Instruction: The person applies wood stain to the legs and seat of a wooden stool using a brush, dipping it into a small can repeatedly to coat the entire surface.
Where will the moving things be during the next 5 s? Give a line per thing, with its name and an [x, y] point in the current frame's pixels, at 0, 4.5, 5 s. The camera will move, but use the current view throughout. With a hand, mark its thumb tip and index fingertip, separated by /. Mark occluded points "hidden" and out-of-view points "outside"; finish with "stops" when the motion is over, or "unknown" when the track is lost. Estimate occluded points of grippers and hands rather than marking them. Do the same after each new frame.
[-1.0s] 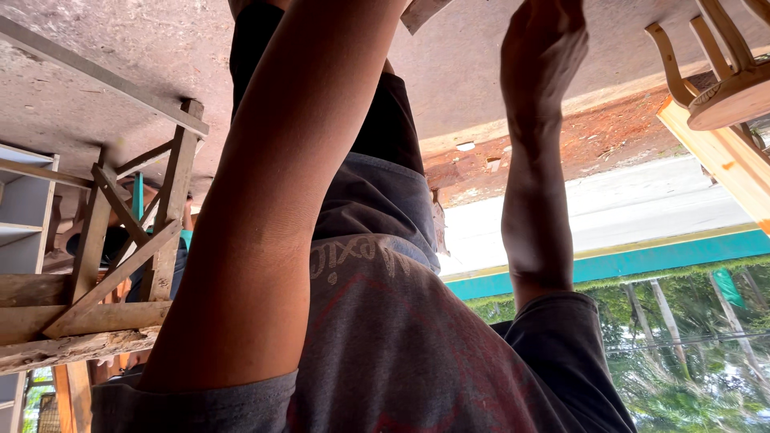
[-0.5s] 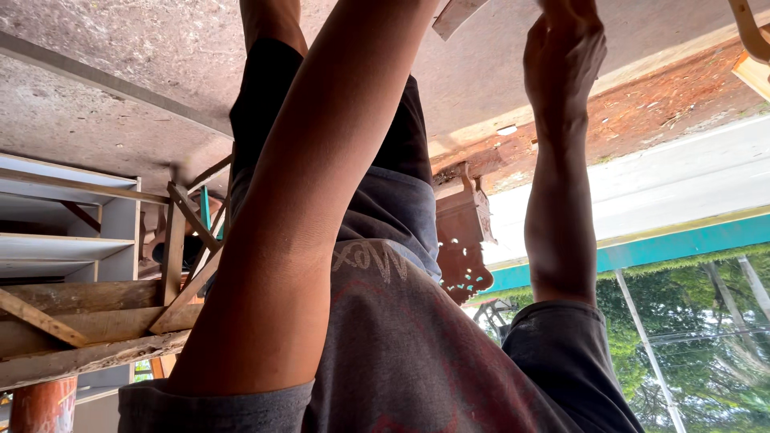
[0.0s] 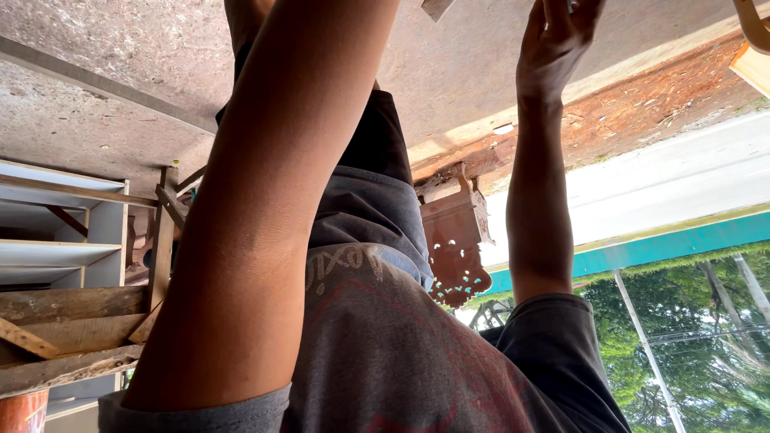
right hand: outside [495, 43]/[464, 21] [488, 41]/[454, 21]

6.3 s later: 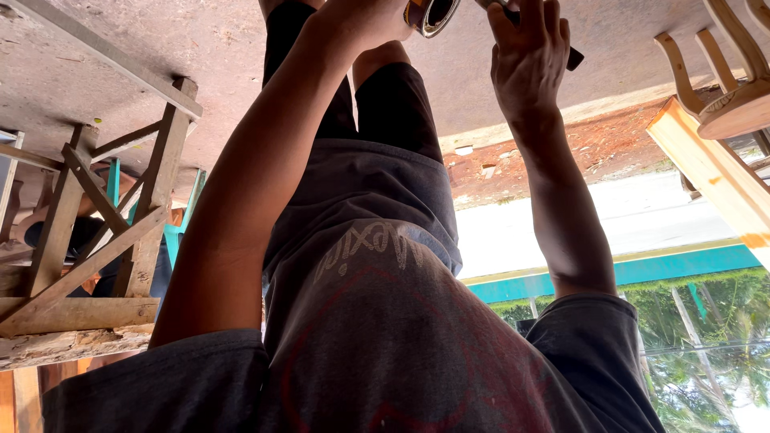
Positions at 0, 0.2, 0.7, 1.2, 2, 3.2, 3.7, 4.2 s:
small open can with yellow label: [431, 12] [430, 12] [427, 15] [424, 73] [411, 295] outside outside outside
black-handled knife: [505, 11] [516, 9] [505, 17] [512, 74] [477, 179] outside outside [464, 343]
right hand: [509, 11]/outside [523, 11]/outside [511, 16]/outside [525, 86]/[515, 70] [471, 183]/[473, 169] outside outside [469, 355]/[443, 331]

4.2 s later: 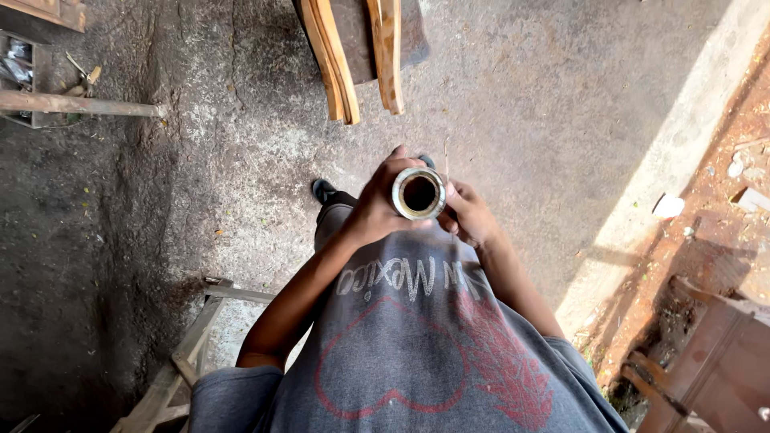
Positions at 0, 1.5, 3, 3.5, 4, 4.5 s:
small open can with yellow label: [417, 194] outside [440, 250] [384, 295] [266, 289] [121, 204]
black-handled knife: [448, 180] outside [476, 238] [409, 277] [258, 222] [185, 138]
left hand: [429, 223]/[414, 165] outside [458, 241]/[413, 249] [401, 282]/[356, 300] [293, 272]/[250, 284] [157, 202]/[134, 196]
right hand: [452, 181]/[433, 188] outside [492, 230]/[470, 229] [422, 271]/[402, 271] [276, 216]/[267, 210] [198, 143]/[194, 134]

